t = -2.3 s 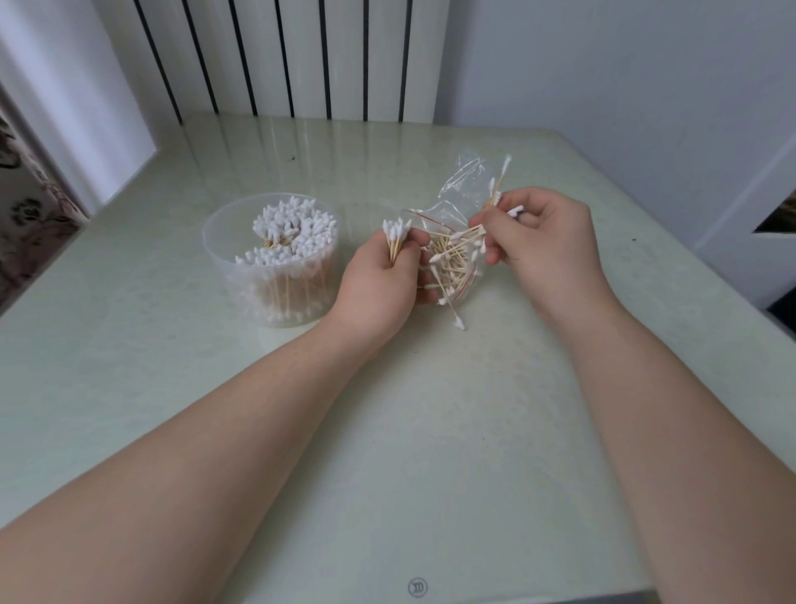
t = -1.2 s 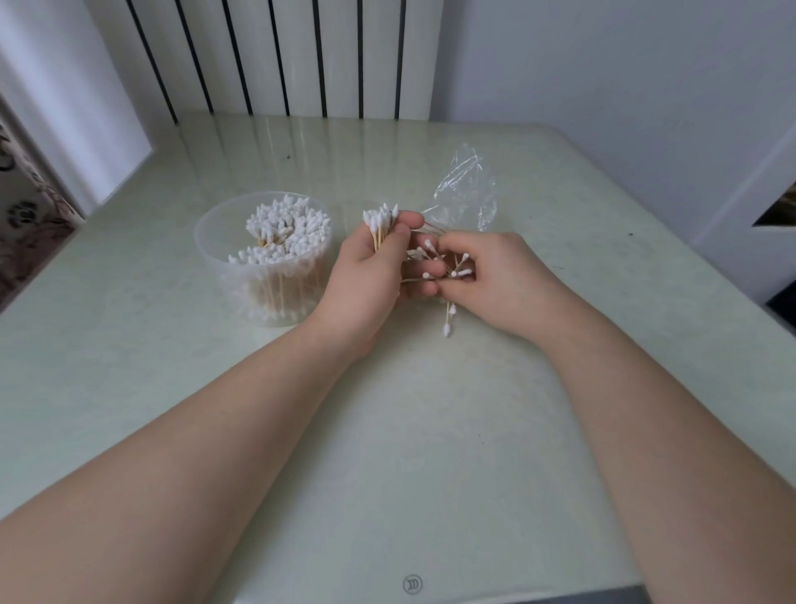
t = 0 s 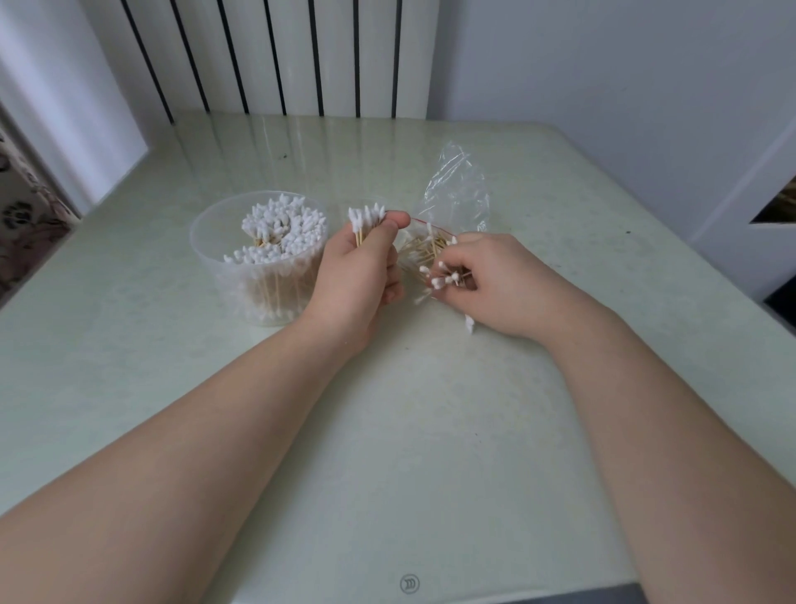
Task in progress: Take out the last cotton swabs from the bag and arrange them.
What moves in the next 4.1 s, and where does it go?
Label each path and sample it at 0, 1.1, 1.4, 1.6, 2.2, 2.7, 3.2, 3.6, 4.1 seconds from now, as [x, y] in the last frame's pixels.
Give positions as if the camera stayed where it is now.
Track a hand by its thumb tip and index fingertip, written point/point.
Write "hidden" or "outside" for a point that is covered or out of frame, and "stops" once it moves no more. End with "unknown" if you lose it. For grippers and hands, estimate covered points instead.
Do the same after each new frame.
bundle of cotton swabs: [363, 229] [380, 233] [387, 236] [372, 224] [384, 235] [370, 228] [379, 234] [366, 227] [390, 244]
left hand: [392, 225]/[405, 224] [414, 250]/[421, 224] [422, 226]/[430, 229] [397, 209]/[419, 236] [423, 222]/[425, 230] [395, 207]/[415, 231] [418, 219]/[425, 241] [385, 213]/[413, 240] [447, 272]/[451, 281]
right hand: [435, 284]/[448, 289] [445, 236]/[448, 250] [433, 254]/[434, 261] [430, 279]/[437, 281] [435, 239]/[439, 249] [437, 273]/[437, 275] [445, 235]/[442, 223] [441, 240]/[440, 230] [434, 235]/[432, 224]

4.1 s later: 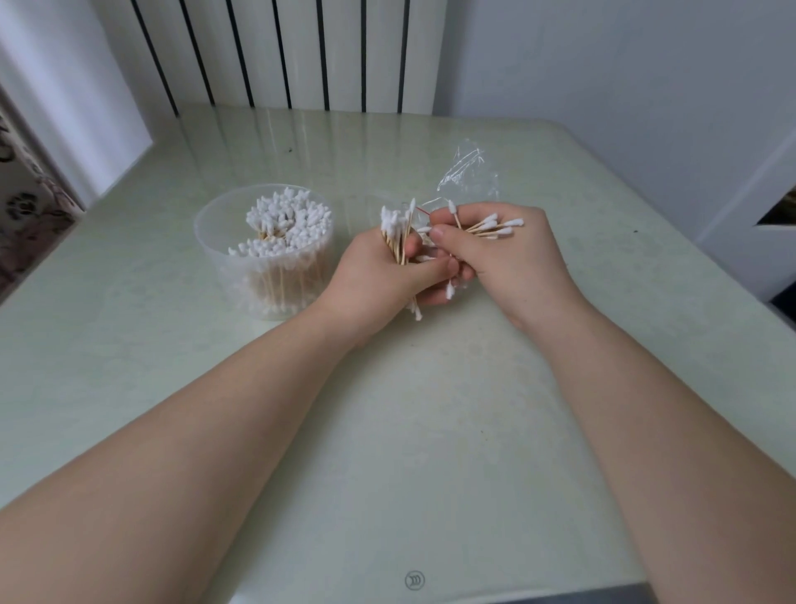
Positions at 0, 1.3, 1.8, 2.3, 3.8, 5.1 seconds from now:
bundle of cotton swabs: [398, 239] [393, 230] [394, 234] [375, 227] [412, 241] [405, 235]
left hand: [454, 269]/[460, 278] [426, 213]/[431, 242] [435, 228]/[444, 239] [396, 220]/[415, 233] [435, 244]/[442, 265] [440, 227]/[437, 259]
right hand: [441, 232]/[440, 220] [458, 226]/[456, 215] [440, 249]/[433, 235] [464, 236]/[459, 222] [468, 207]/[461, 208] [427, 275]/[432, 186]

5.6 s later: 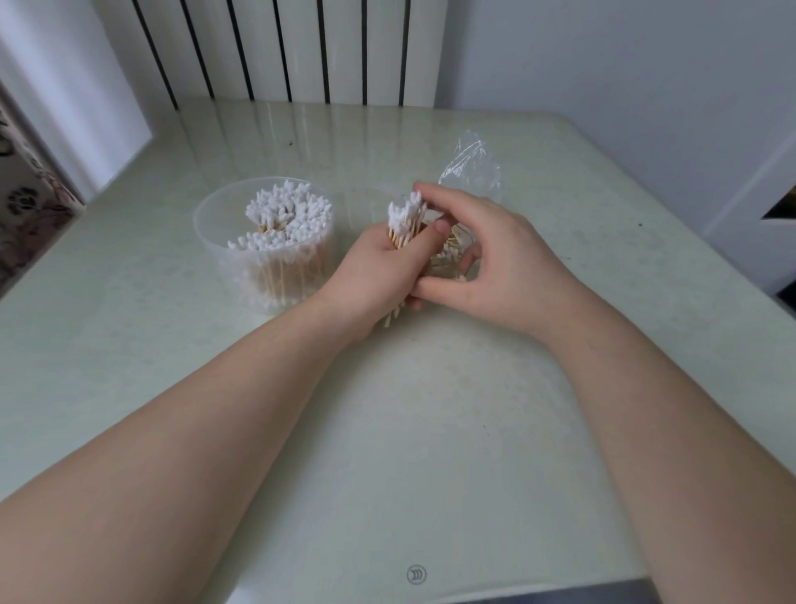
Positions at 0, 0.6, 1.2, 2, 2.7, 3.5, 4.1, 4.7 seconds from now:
bundle of cotton swabs: [404, 229] [393, 229] [384, 223] [409, 232] [413, 238] [389, 225] [386, 226] [395, 231]
clear plastic bag: [469, 181] [469, 181] [469, 181] [469, 181] [469, 181] [468, 193] [463, 199] [465, 212]
left hand: [445, 222]/[442, 255] [434, 207]/[422, 247] [428, 204]/[420, 242] [452, 233]/[447, 256] [448, 242]/[445, 261] [429, 215]/[424, 236] [423, 213]/[429, 230] [438, 233]/[420, 252]
right hand: [411, 283]/[413, 184] [390, 343]/[404, 174] [399, 287]/[400, 187] [394, 307]/[402, 195] [398, 311]/[398, 203] [454, 267]/[452, 266] [466, 214]/[463, 205] [494, 190]/[493, 184]

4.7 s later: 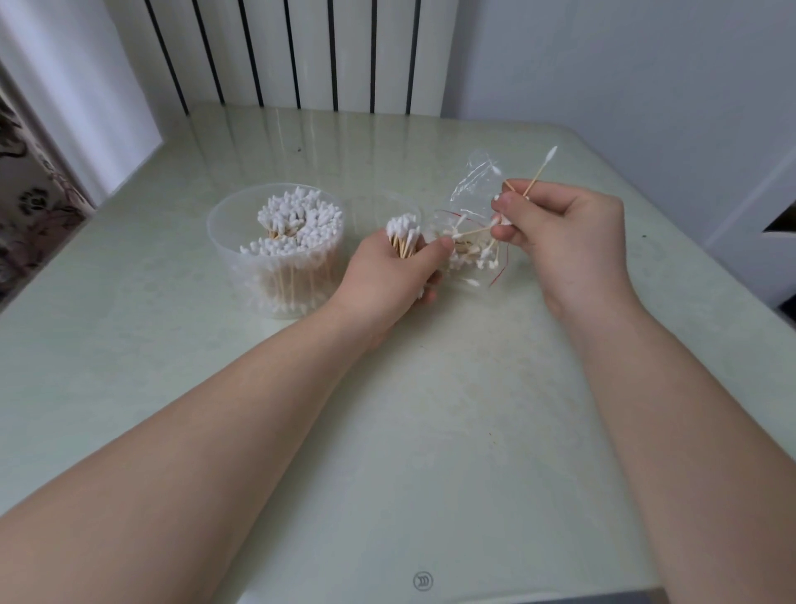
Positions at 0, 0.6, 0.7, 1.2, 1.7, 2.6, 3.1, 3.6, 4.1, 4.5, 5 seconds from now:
bundle of cotton swabs: [404, 238] [413, 238] [415, 238] [426, 238] [400, 229] [403, 232] [403, 233] [385, 227] stops
clear plastic bag: [475, 222] [473, 223] [472, 221] [475, 224] [475, 224] [474, 222] [479, 206] stops
left hand: [446, 241]/[428, 259] [465, 250]/[448, 220] [464, 257]/[460, 236] [452, 252]/[450, 242] [429, 217]/[434, 253] [434, 232]/[443, 243] [440, 226]/[440, 250] [414, 215]/[428, 234] [428, 220]/[437, 230] [424, 217]/[433, 236] [419, 216]/[437, 231]
right hand: [502, 200]/[501, 194] [486, 205]/[483, 198] [478, 209]/[473, 204] [473, 216]/[471, 209] [496, 208]/[499, 192] [469, 221]/[466, 207] [441, 265]/[426, 220] [460, 240]/[452, 224] [438, 255]/[433, 234] [475, 252]/[461, 222] [458, 246]/[457, 227]

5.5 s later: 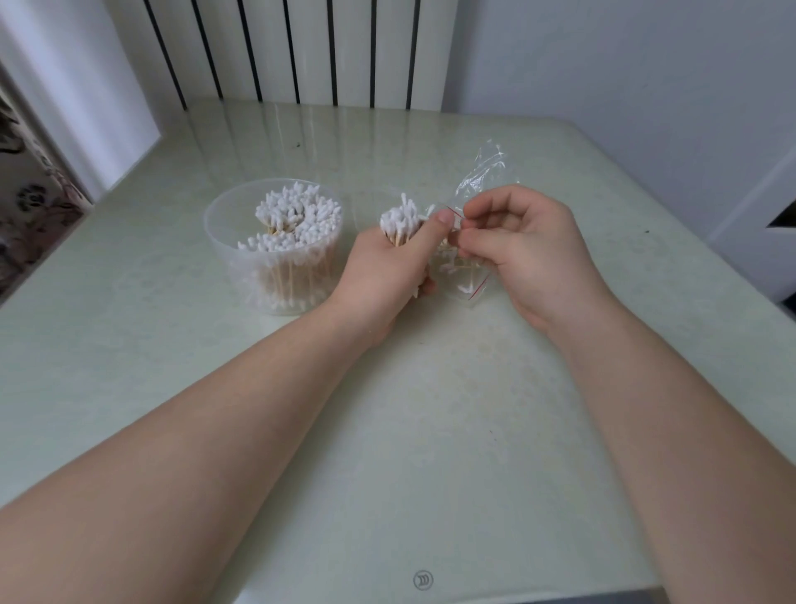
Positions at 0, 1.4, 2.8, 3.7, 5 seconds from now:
bundle of cotton swabs: [402, 228] [397, 231] [377, 221] [431, 248] [427, 241]
left hand: [444, 211]/[445, 240] [428, 223]/[438, 240] [399, 217]/[417, 209] [469, 255]/[439, 277] [450, 244]/[445, 241]
right hand: [458, 243]/[467, 212] [469, 230]/[478, 226] [459, 245]/[469, 259] [488, 199]/[487, 202] [499, 185]/[494, 199]

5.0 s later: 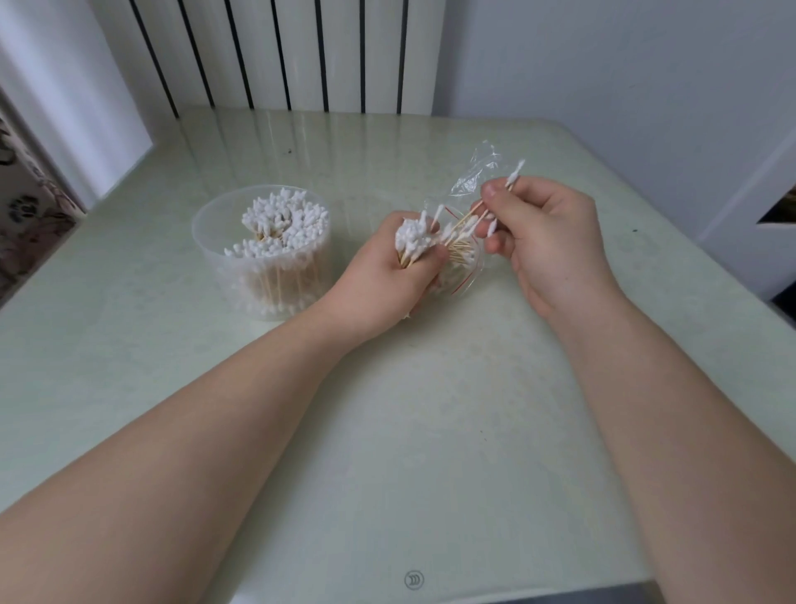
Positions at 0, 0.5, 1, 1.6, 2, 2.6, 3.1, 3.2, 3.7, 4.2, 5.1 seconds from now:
bundle of cotton swabs: [415, 244] [402, 240] [399, 235] [404, 238] [392, 233] [393, 236] [403, 247] [401, 246] [402, 252] [409, 258] [411, 257]
left hand: [438, 247]/[434, 245] [443, 237]/[456, 258] [423, 231]/[420, 261] [447, 228]/[447, 261] [424, 225]/[418, 258] [425, 225]/[420, 247] [442, 239]/[443, 256] [440, 233]/[444, 251] [440, 239]/[444, 248] [445, 243]/[450, 252] [446, 243]/[449, 254]
right hand: [485, 188]/[480, 202] [451, 220]/[451, 228] [451, 229]/[448, 213] [447, 244]/[453, 180] [452, 233]/[453, 215] [404, 302]/[423, 178] [401, 311]/[406, 195] [399, 307]/[406, 197] [385, 319]/[399, 203] [395, 321]/[398, 207] [399, 301]/[395, 211]

